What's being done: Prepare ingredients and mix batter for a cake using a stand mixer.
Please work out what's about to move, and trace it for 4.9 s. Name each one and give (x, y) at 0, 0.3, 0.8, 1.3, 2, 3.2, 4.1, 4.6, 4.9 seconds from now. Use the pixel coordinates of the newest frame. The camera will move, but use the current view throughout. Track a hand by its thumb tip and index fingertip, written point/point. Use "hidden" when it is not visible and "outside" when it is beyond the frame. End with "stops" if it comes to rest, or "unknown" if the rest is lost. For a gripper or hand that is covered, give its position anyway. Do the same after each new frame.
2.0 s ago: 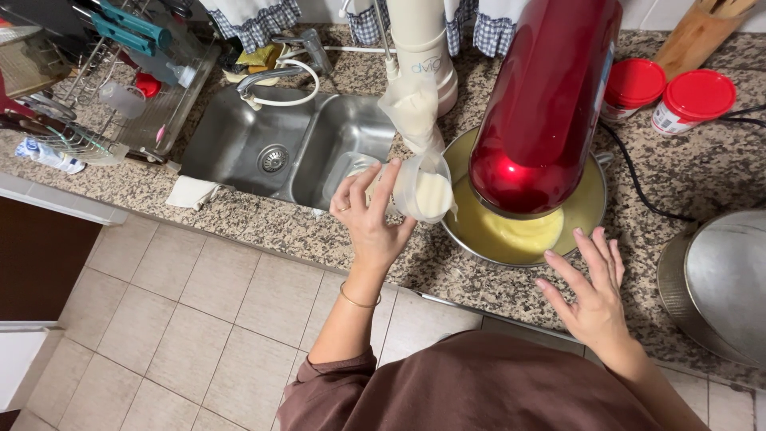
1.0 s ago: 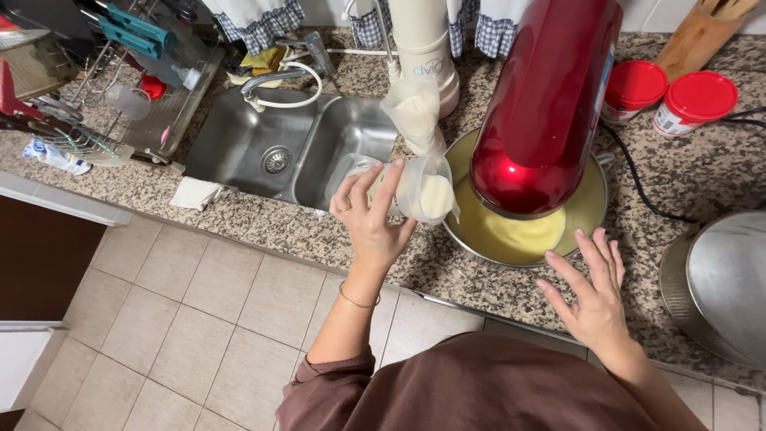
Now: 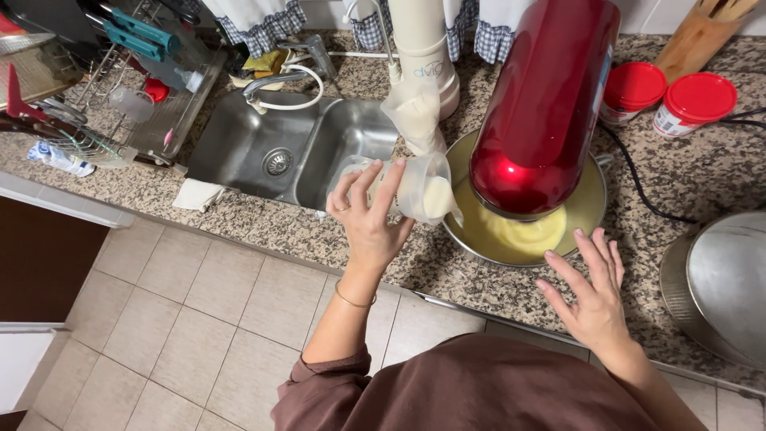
clear plastic measuring cup: (402, 189) (401, 189) (400, 186) (402, 184) (417, 167) (500, 131) (306, 151) (376, 183) (394, 199)
left hand: (414, 209)/(402, 164) (413, 208)/(402, 164) (406, 203)/(406, 161) (403, 201)/(414, 162) (409, 169)/(438, 153) (477, 173)/(514, 165) (344, 165)/(307, 150) (399, 199)/(372, 177) (414, 215)/(393, 199)
right hand: (538, 284)/(547, 254) (539, 284)/(547, 253) (538, 280)/(547, 250) (541, 279)/(549, 248) (540, 273)/(548, 242) (551, 265)/(557, 232) (496, 320)/(485, 303) (405, 299)/(401, 286) (399, 298)/(398, 286)

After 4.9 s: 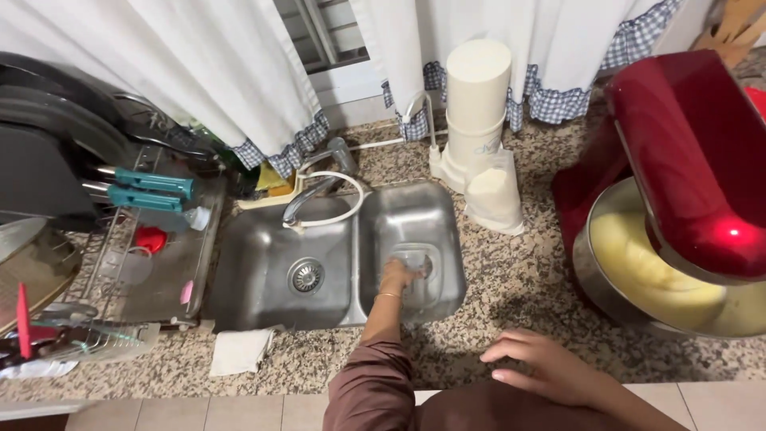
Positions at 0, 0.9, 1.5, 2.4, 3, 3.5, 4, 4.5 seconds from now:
metal springform pan ring: (30, 273) (30, 273) (30, 273) (30, 273) (30, 273) (30, 273) (58, 316) (47, 324)
round metal springform pan base: hidden hidden hidden hidden hidden hidden (232, 72) (259, 83)
left hand: (425, 275)/(395, 263) (446, 243)/(443, 232) (372, 372)/(368, 358) (373, 376)/(354, 335) outside (103, 395)/(8, 330) (86, 391)/(45, 327) (67, 395)/(35, 324)
right hand: (497, 376)/(487, 362) (476, 267)/(485, 250) (437, 303)/(440, 306) (364, 349)/(348, 354) (246, 117)/(241, 101) (242, 129)/(249, 114) (254, 96)/(257, 91) (295, 56)/(298, 58)

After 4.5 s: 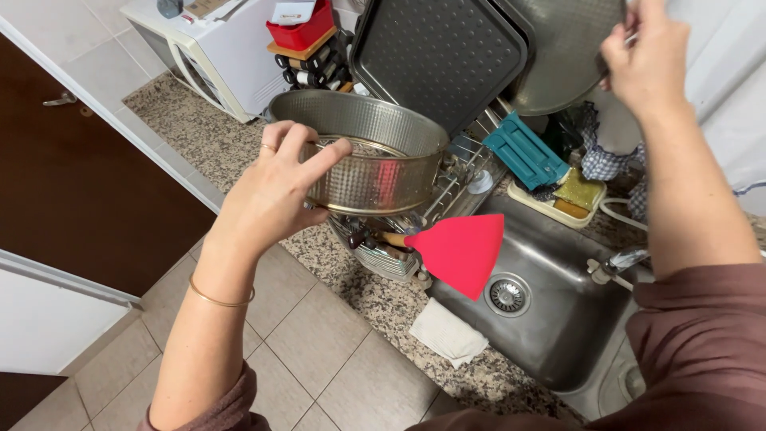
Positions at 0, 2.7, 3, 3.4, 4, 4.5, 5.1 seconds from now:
metal springform pan ring: (357, 151) (257, 128) (284, 165) (299, 171) (296, 159) (296, 159) hidden
round metal springform pan base: (565, 46) (505, 154) (331, 81) (315, 146) (295, 163) (382, 209) hidden
left hand: (318, 211)/(348, 147) (279, 185)/(243, 141) (305, 208)/(297, 179) (315, 212)/(316, 193) (315, 210)/(292, 193) (503, 367)/(498, 331) outside
right hand: (622, 35)/(626, 37) (586, 277)/(599, 257) (375, 129)/(379, 116) (335, 151)/(344, 146) (319, 162)/(333, 163) (575, 400)/outside outside

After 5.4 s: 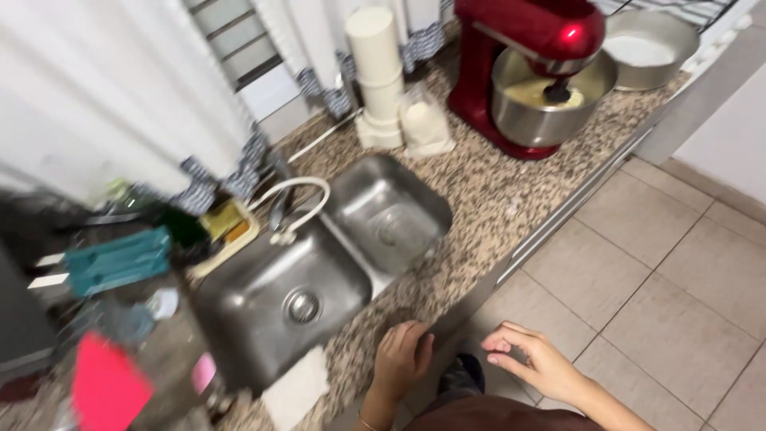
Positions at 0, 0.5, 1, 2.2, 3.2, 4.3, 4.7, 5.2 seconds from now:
clear plastic flour bag: (424, 123) (424, 123) (419, 137) (652, 112) (710, 28) (720, 18) (722, 14) (722, 7)
left hand: (432, 337)/(425, 325) (429, 176)/(398, 150) (437, 157)/(409, 133) (679, 103)/(641, 71) (672, 56)/(663, 48) (675, 52)/(668, 43) (677, 49)/(665, 38) (676, 50)/(660, 40)
right hand: (490, 361)/(489, 350) (559, 231)/(565, 227) (589, 184)/(591, 181) (659, 174)/(642, 141) (737, 45)/(756, 4) (742, 35)/outside (743, 31)/outside (745, 30)/outside

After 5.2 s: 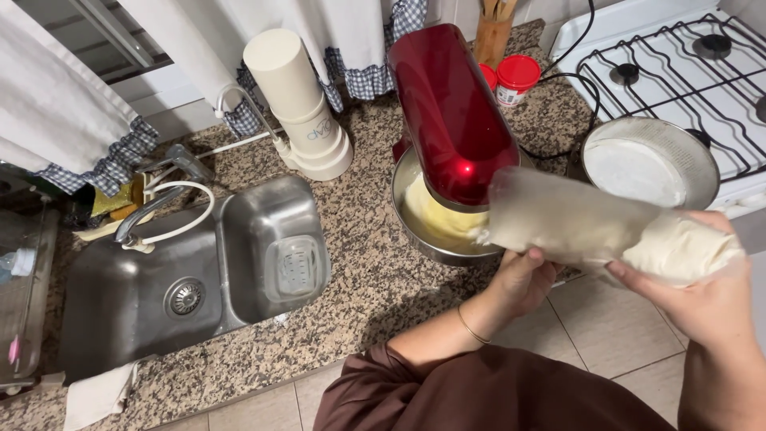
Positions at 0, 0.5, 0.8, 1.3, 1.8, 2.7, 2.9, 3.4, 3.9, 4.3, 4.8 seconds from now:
clear plastic flour bag: (610, 227) (602, 215) (596, 208) (587, 205) (580, 205) (570, 210) (568, 212) (561, 198) (554, 192) (565, 187) (566, 187)
left hand: (534, 248)/(555, 220) (533, 245)/(554, 210) (532, 244)/(553, 209) (535, 245)/(555, 208) (534, 240)/(564, 215) (528, 226)/(560, 214) (524, 226)/(559, 215) (514, 228)/(574, 210) (510, 226)/(575, 211) (484, 215)/(577, 213) (485, 220)/(582, 229)
right hand: (614, 272)/(660, 234) (616, 254)/(661, 201) (611, 248)/(651, 196) (611, 240)/(649, 180) (606, 237)/(646, 162) (633, 218)/(636, 165) (640, 219)/(662, 158) (627, 168)/(637, 157) (619, 164)/(630, 146) (634, 157)/(645, 151) (645, 160)/(635, 155)

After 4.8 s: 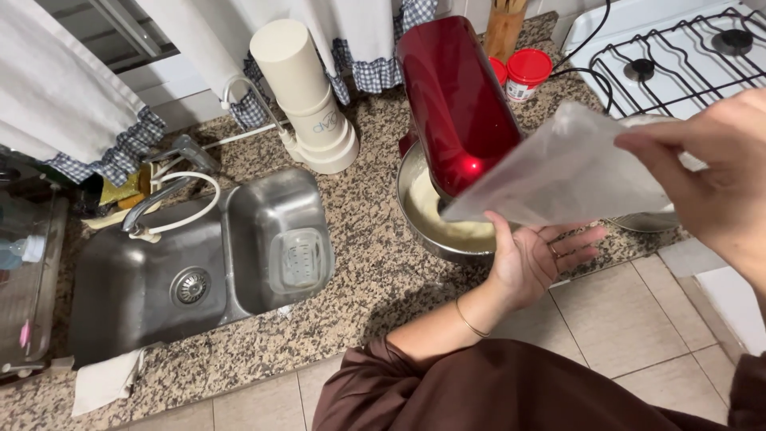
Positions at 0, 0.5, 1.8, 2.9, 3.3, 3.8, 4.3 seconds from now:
clear plastic flour bag: (565, 174) (591, 198) (675, 404) outside outside outside outside
left hand: (483, 209)/(580, 215) (603, 273)/(610, 243) (606, 387)/(615, 383) outside outside outside outside
right hand: (644, 143)/(635, 139) (677, 190)/(670, 181) outside outside outside outside outside

